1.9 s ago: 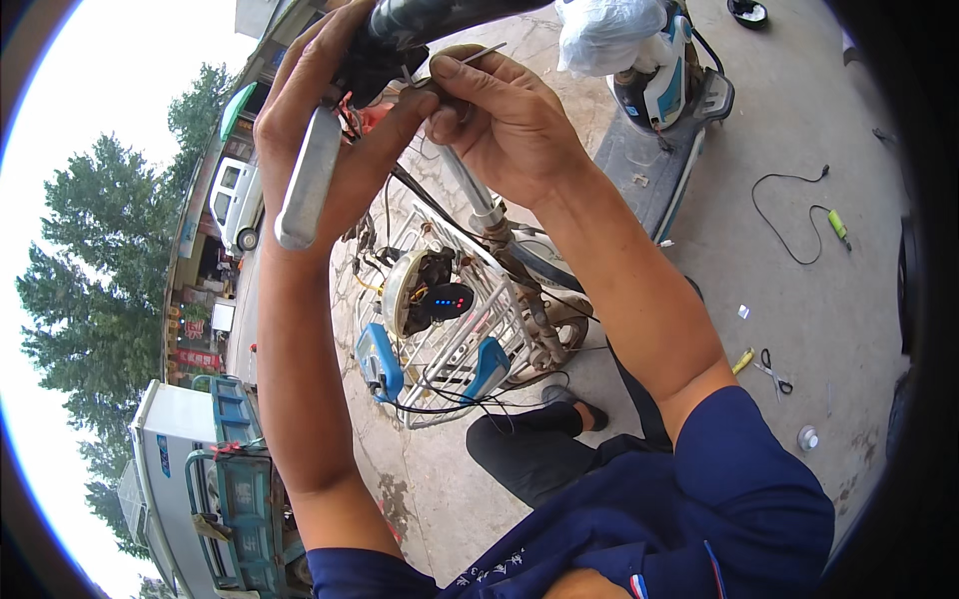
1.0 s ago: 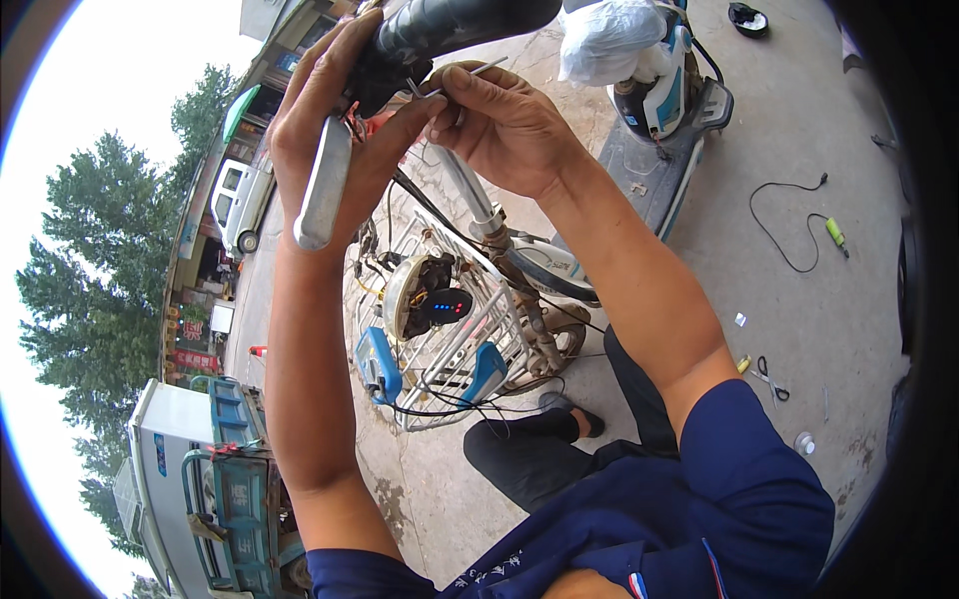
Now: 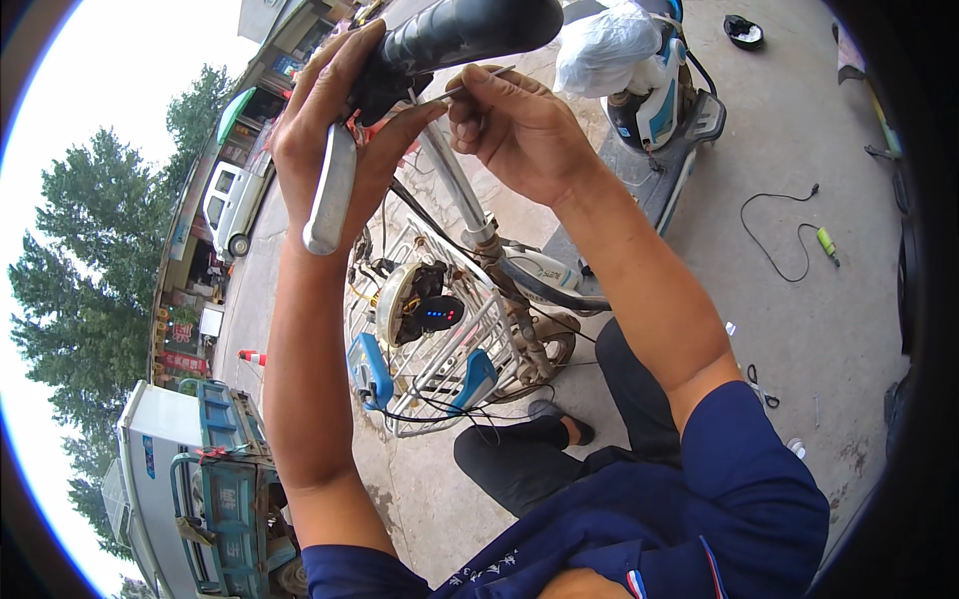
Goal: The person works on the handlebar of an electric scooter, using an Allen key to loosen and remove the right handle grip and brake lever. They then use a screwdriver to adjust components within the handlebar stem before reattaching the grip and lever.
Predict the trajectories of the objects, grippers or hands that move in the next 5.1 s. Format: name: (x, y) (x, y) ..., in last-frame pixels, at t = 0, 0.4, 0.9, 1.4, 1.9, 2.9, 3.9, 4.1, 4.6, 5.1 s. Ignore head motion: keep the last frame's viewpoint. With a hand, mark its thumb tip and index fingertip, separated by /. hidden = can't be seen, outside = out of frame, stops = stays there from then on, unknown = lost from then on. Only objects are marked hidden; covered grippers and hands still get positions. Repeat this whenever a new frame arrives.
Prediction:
long silver Allen key: (460, 90) (462, 89) (473, 83) (474, 83) (497, 96) (470, 101) (610, 331) (573, 324) (562, 306) (558, 305)
black rubber handle grip: (479, 28) (479, 28) (479, 28) (479, 28) (479, 28) (479, 28) (479, 6) (471, 9) (477, 7) (480, 5)
left hand: (421, 103)/(375, 29) (432, 105)/(383, 30) (445, 104)/(392, 25) (443, 102)/(394, 25) (420, 105)/(399, 19) (399, 194)/(342, 158) (569, 311)/(588, 308) (559, 306)/(557, 304) (542, 285)/(533, 289) (544, 290)/(534, 294)
right hand: (484, 71)/(465, 84) (492, 67)/(465, 83) (500, 58)/(472, 80) (499, 55)/(469, 83) (466, 105)/(466, 92) (447, 111)/(451, 101) (461, 47)/outside (472, 51)/(522, 24) (484, 47)/(541, 28) (493, 49)/(545, 18)

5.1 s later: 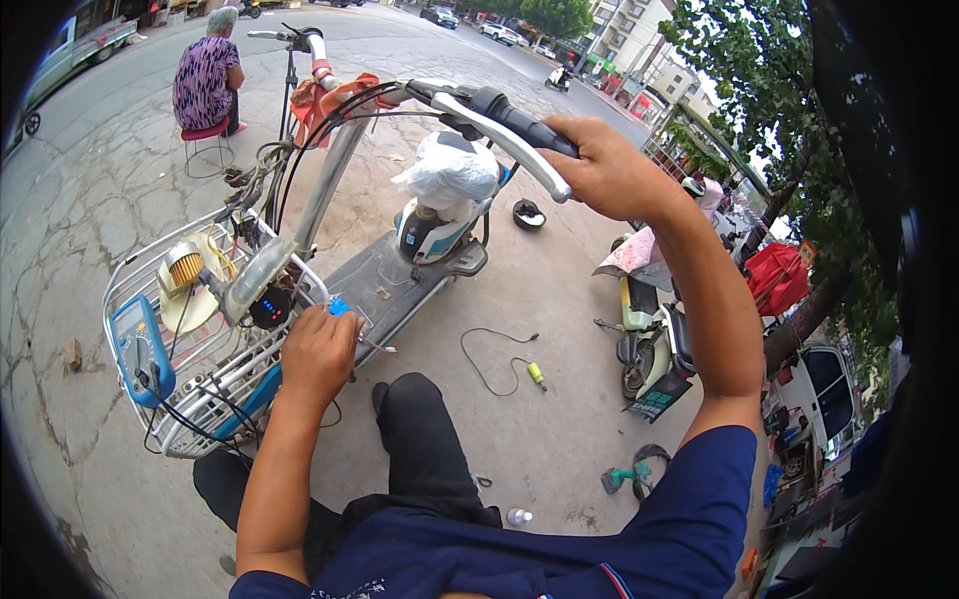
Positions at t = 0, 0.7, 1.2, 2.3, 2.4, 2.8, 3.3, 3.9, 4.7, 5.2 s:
long silver Allen key: (370, 343) (368, 337) (372, 346) (435, 283) (440, 289) (478, 216) (433, 173) (434, 166) (438, 195) (437, 169)
left hand: (360, 325)/(349, 326) (360, 331)/(352, 326) (366, 331)/(355, 330) (422, 299)/(420, 289) (427, 283)/(423, 275) (456, 189)/(451, 191) (409, 218)/(408, 224) (406, 209)/(403, 206) (404, 206)/(426, 223) (418, 213)/(418, 226)
right hand: (531, 158)/(542, 161) (528, 153)/(556, 139) (536, 153)/(572, 173) (475, 307)/(468, 276) (442, 314)/(436, 300) (488, 219)/(474, 220) (444, 170)/(429, 170) (451, 160)/(429, 156) (446, 177)/(424, 180) (439, 177)/(418, 187)

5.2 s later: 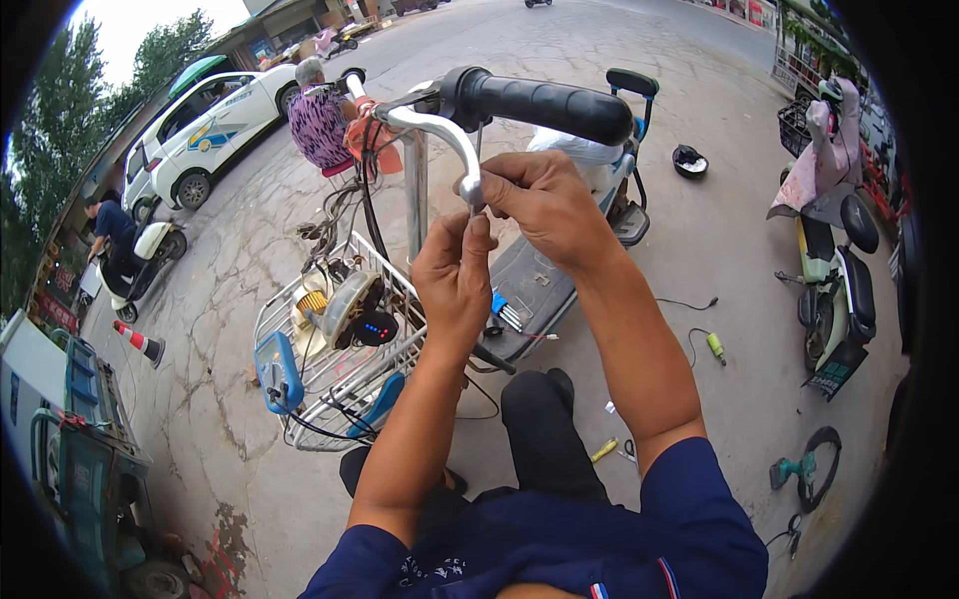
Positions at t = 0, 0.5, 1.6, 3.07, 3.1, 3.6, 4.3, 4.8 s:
long silver Allen key: (478, 168) (470, 172) (457, 152) hidden hidden hidden hidden hidden
black rubber handle grip: (556, 108) (556, 108) (556, 108) (535, 94) (536, 95) (579, 88) (591, 74) (587, 89)
left hand: (472, 220)/(490, 228) (457, 219)/(495, 234) (420, 202)/(471, 250) (430, 31)/(451, 56) (440, 30)/(459, 53) (466, 54)/(479, 77) (468, 50)/(488, 71) (494, 34)/(509, 59)
right hand: (468, 181)/(463, 193) (462, 178)/(460, 196) (458, 180)/(453, 189) (548, 118)/(568, 104) (549, 121)/(570, 109) (583, 127)/(618, 109) (618, 92)/(625, 77) (613, 125)/(627, 110)

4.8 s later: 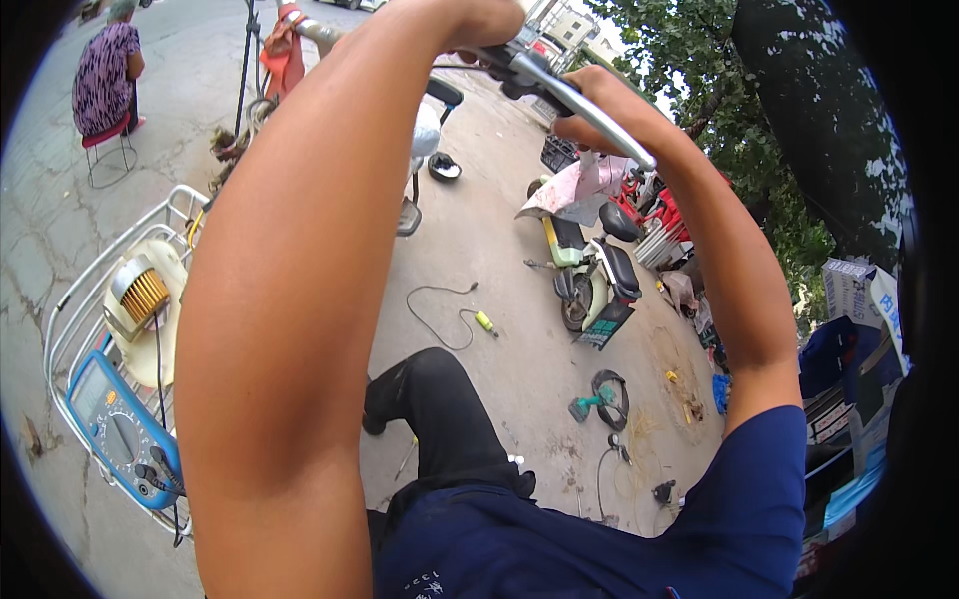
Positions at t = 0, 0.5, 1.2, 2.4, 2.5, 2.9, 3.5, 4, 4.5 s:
black rubber handle grip: (566, 94) (570, 91) (573, 89) (575, 99) (563, 99) (560, 95) (558, 106) (588, 115) (561, 107)
left hand: (502, 15)/(484, 37) (488, 15)/(467, 35) (479, 10)/(461, 30) (464, 17)/(436, 31) (463, 16)/(436, 30) (470, 11)/(442, 31) (456, 11)/(432, 34) (463, 15)/(440, 29) (461, 11)/(435, 27)
right hand: (563, 123)/(572, 117) (547, 127)/(554, 120) (547, 123)/(557, 113) (561, 139)/(555, 131) (558, 133)/(553, 117) (561, 125)/(565, 105) (562, 128)/(573, 105) (582, 154)/(567, 148) (568, 132)/(569, 111)

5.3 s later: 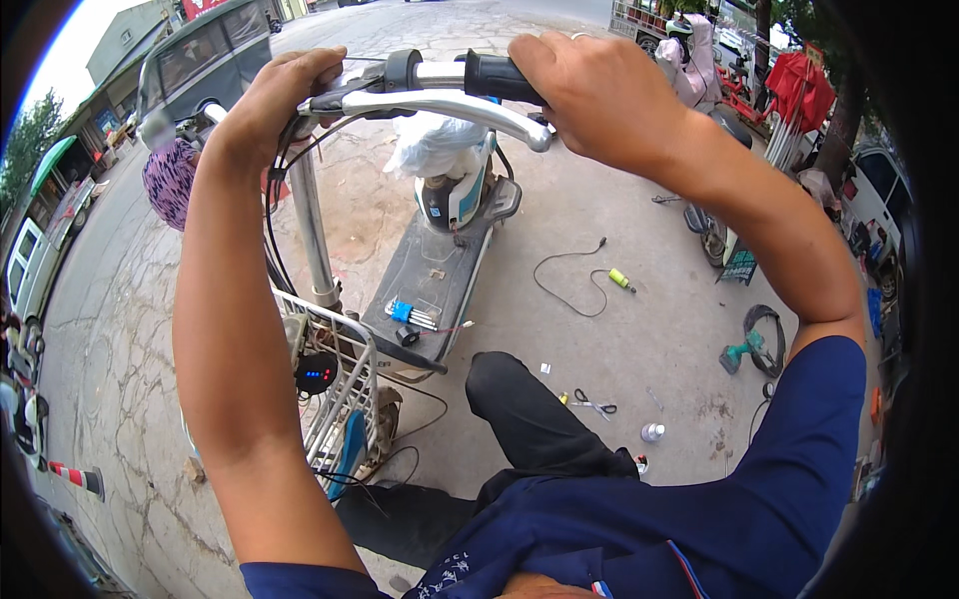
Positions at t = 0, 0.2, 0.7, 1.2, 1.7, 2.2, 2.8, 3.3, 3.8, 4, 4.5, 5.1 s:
long silver Allen key: (361, 58) (357, 62) (361, 62) (342, 66) (329, 68) hidden hidden hidden hidden hidden hidden (319, 65)
black rubber handle grip: (517, 79) (536, 84) (533, 81) (537, 90) (665, 173) (637, 305) (639, 339) (678, 362) (629, 319) (564, 322) (433, 295) (415, 295)
left hand: (341, 50)/(336, 79) (337, 52)/(332, 81) (338, 53)/(333, 80) (325, 56)/(316, 81) (301, 60)/(307, 67) (264, 78)/(272, 70) (236, 119)/(242, 102) unknown
right hand: (548, 90)/(537, 68) (567, 129)/(546, 104) (572, 88)/(558, 69) (586, 96)/(561, 70) (681, 219)/(651, 182) (643, 336)/(623, 299) (637, 343)/(632, 309) (662, 365)/(659, 327) (622, 342)/(610, 321) (557, 334)/(560, 335) (441, 310)/(440, 304) (426, 306)/(423, 288)

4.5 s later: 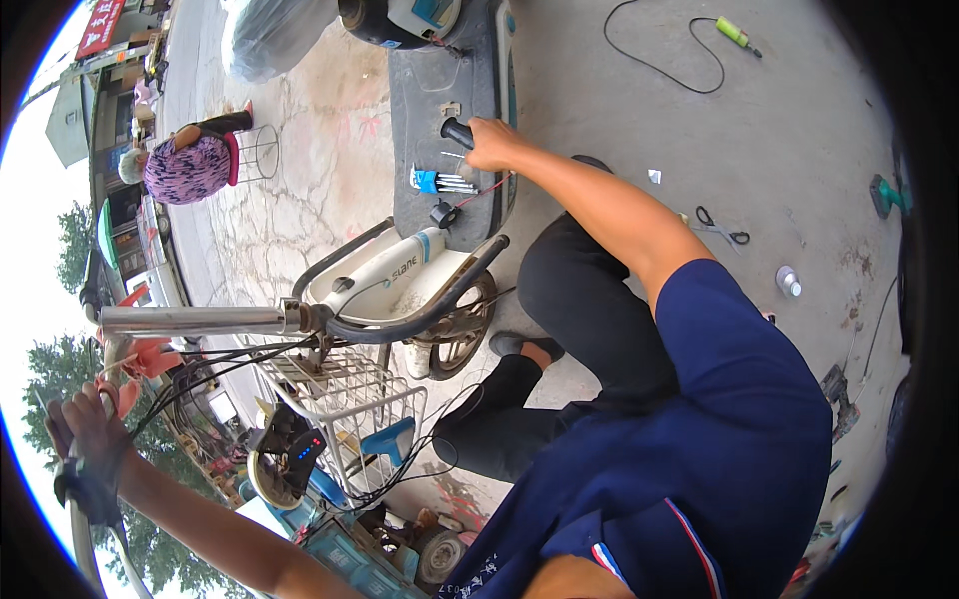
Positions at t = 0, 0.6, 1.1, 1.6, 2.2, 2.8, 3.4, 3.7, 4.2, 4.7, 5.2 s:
long silver Allen key: hidden (50, 378) (72, 312) (63, 317) (51, 384) (211, 360) (337, 477) (299, 454) (398, 389) (462, 240) (460, 236)
left hand: (63, 410)/(73, 414) (64, 439)/(41, 378) (71, 372)/(80, 343) (78, 341)/(63, 310) (79, 356)/(58, 323) (109, 485)/(112, 474) (340, 500)/(358, 480) (305, 498)/(338, 469) (408, 421)/(445, 416) (455, 272)/(484, 266) (472, 260)/(487, 248)
right hand: (478, 152)/(478, 139) (466, 139)/(451, 119) (279, 220)/(240, 171) (118, 457)/(52, 464) (106, 444)/(47, 465) (217, 398)/(198, 346) (337, 491)/(310, 464) (308, 488)/(299, 477) (411, 414)/(411, 413) (506, 186)/(508, 183) (474, 162)/(478, 159)

